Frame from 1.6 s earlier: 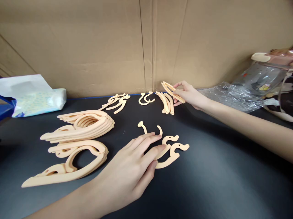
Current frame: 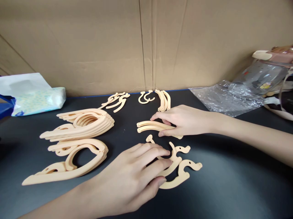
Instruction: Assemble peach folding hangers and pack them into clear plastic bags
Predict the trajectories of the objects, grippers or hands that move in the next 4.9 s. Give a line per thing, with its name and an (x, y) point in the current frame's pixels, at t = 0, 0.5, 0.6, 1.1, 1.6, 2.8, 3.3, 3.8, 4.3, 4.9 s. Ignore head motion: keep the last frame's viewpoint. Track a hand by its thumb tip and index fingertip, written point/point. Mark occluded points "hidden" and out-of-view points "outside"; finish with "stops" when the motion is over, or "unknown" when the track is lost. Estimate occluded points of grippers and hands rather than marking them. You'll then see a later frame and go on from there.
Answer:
peach hanger hook: (168, 156) (166, 160) (166, 160) (162, 159) (157, 147) (178, 133) (186, 111) (183, 102) stops
peach curved hanger arm: (156, 128) (154, 129) (154, 129) (151, 130) (154, 129) (157, 130) (157, 130) (159, 131) (163, 137) (167, 136)
left hand: (163, 175)/(173, 168) (153, 157)/(162, 154) (149, 152)/(159, 151) (132, 139)/(147, 131) (140, 141)/(152, 137) (174, 164)/(172, 167) (161, 155)/(167, 140) (146, 144)/(146, 137) (145, 144)/(152, 132) (147, 145)/(145, 150)
right hand: (158, 134)/(152, 125) (157, 131)/(155, 127) (155, 131)/(154, 126) (153, 153)/(161, 145) (158, 147)/(166, 151) (180, 168)/(171, 160) (179, 144)/(181, 140) (178, 125)/(175, 123) (178, 125)/(175, 126) (178, 126)/(175, 125)

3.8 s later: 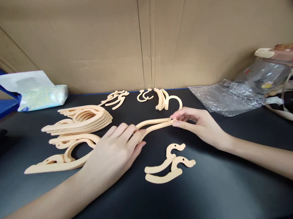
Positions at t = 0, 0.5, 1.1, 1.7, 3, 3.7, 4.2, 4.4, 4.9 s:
peach hanger hook: (178, 99) (176, 100) (176, 101) (175, 105) (161, 103) (155, 115) (157, 122) (156, 118) (149, 121)
peach curved hanger arm: (153, 128) (157, 133) (160, 132) (173, 142) (151, 142) (148, 165) (147, 165) (147, 159) (158, 163)
left hand: (141, 140)/(141, 134) (139, 140)/(146, 129) (140, 141)/(139, 146) (139, 145)/(147, 141) (161, 134)/(162, 139) (169, 148)/(169, 162) (169, 148)/(163, 165) (168, 143)/(162, 157) (168, 150)/(171, 175)
right hand: (172, 123)/(170, 120) (172, 123)/(170, 124) (172, 123)/(170, 123) (170, 127)/(169, 127) (162, 127)/(159, 128) (162, 142)/(160, 142) (164, 150)/(159, 150) (162, 142)/(155, 139) (162, 138)/(156, 137)

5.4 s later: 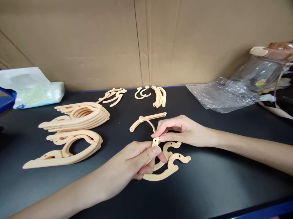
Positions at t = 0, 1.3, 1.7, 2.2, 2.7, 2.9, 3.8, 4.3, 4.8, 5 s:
peach hanger hook: (148, 121) (136, 106) (130, 102) (144, 111) (146, 114) (144, 112) (144, 112) (144, 110) stops
peach curved hanger arm: (152, 159) (130, 156) (122, 155) (126, 161) (127, 166) (127, 167) (126, 166) (125, 164) stops
peach curved hanger arm: (146, 118) (154, 122) (161, 123) (166, 134) stops
left hand: (164, 145)/(164, 165) (148, 126)/(152, 131) (141, 120)/(145, 122) (148, 127)/(155, 128) (151, 132)/(159, 133) (151, 131)/(156, 130) (150, 130)/(156, 129) (150, 132)/(156, 129) (152, 132)/(156, 129) (153, 132)/(158, 130)
right hand: (158, 141)/(152, 140) (160, 131)/(157, 122) (168, 121)/(166, 127) (158, 140)/(176, 136) (159, 141)/(174, 137) (159, 141)/(175, 137) (158, 142)/(175, 136) stops

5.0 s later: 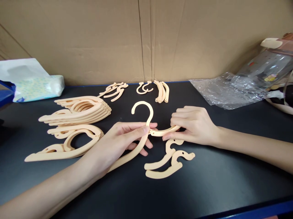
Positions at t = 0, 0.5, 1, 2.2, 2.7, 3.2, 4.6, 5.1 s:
peach hanger hook: (148, 104) (146, 102) (150, 91) (171, 100) (176, 98) (177, 100) (192, 104) (193, 104)
peach curved hanger arm: (128, 157) (129, 156) (144, 136) (160, 128) (156, 126) (156, 125) (167, 145) (168, 144)
peach curved hanger arm: (169, 130) (169, 128) (174, 111) (197, 120) (203, 121) (202, 121) (209, 114) (210, 115)
peach notched hanger end piece: (168, 155) (168, 155) (168, 155) (168, 155) (156, 147) (153, 139) (137, 147) (140, 146)
left hand: (156, 127)/(161, 125) (155, 125)/(159, 124) (155, 135)/(156, 127) (153, 138)/(163, 130) (160, 151)/(155, 154) (144, 140)/(154, 139) (149, 153)/(132, 155) (150, 148)/(132, 155)
right hand: (161, 138)/(180, 131) (161, 133)/(180, 130) (166, 113)/(172, 115) (163, 133)/(161, 130) (163, 130)/(162, 128) (166, 129)/(168, 129) (175, 151)/(180, 142) (176, 152)/(182, 142)

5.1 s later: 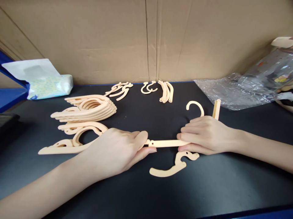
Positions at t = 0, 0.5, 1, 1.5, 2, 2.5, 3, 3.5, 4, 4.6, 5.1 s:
peach hanger hook: (198, 104) (198, 104) (200, 102) (195, 106) (195, 106) (194, 106) (192, 99) (187, 104) (184, 105) (180, 110) (167, 118)
peach curved hanger arm: (172, 143) (172, 147) (172, 144) (172, 145) (172, 145) (173, 139) (170, 139) (169, 146) (169, 145) (163, 141) (157, 140)
peach curved hanger arm: (216, 115) (216, 115) (217, 114) (213, 116) (212, 115) (211, 114) (208, 123) (203, 128) (199, 130) (197, 132) (183, 125)
peach notched hanger end piece: (144, 144) (150, 148) (148, 145) (148, 145) (147, 146) (143, 140) (153, 119) (160, 133) (167, 140) (157, 138) (149, 131)
left hand: (155, 146)/(137, 152) (154, 148)/(142, 156) (156, 148)/(140, 155) (156, 150)/(137, 149) (158, 153)/(137, 151) (148, 141)/(141, 143) (139, 135)/(150, 138) (157, 157)/(158, 139) (153, 151)/(165, 145) (137, 140)/(159, 139) (137, 133)/(149, 135)
right hand: (180, 150)/(186, 141) (179, 152)/(187, 143) (178, 151)/(185, 141) (179, 151)/(188, 145) (180, 151)/(189, 145) (180, 146)/(188, 142) (177, 142)/(182, 128) (176, 151)/(176, 117) (175, 150)/(172, 119) (176, 140)/(174, 129) (176, 142)/(175, 129)

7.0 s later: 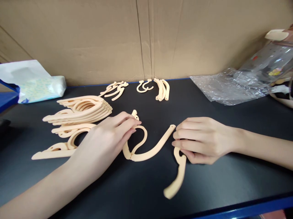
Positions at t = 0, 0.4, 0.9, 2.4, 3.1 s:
peach hanger hook: (145, 133) (138, 139) hidden (141, 124) (142, 122)
peach curved hanger arm: (126, 146) (134, 121) (134, 121) (129, 116) (128, 115)
peach curved hanger arm: (157, 149) (142, 146) (147, 143) (148, 138) (149, 139)
peach notched hanger end piece: (135, 121) (140, 121) (140, 121) (138, 112) (137, 109)
peach notched hanger end piece: (182, 165) (195, 149) (200, 153) (181, 131) (180, 137)
left hand: (133, 128)/(138, 127) (127, 128)/(143, 126) (150, 142)/(155, 133) (159, 139)/(162, 141) (161, 139)/(161, 142)
right hand: (182, 148)/(177, 148) (181, 127)/(177, 133) (180, 144)/(181, 141) (182, 134)/(171, 133) (182, 138)/(175, 139)

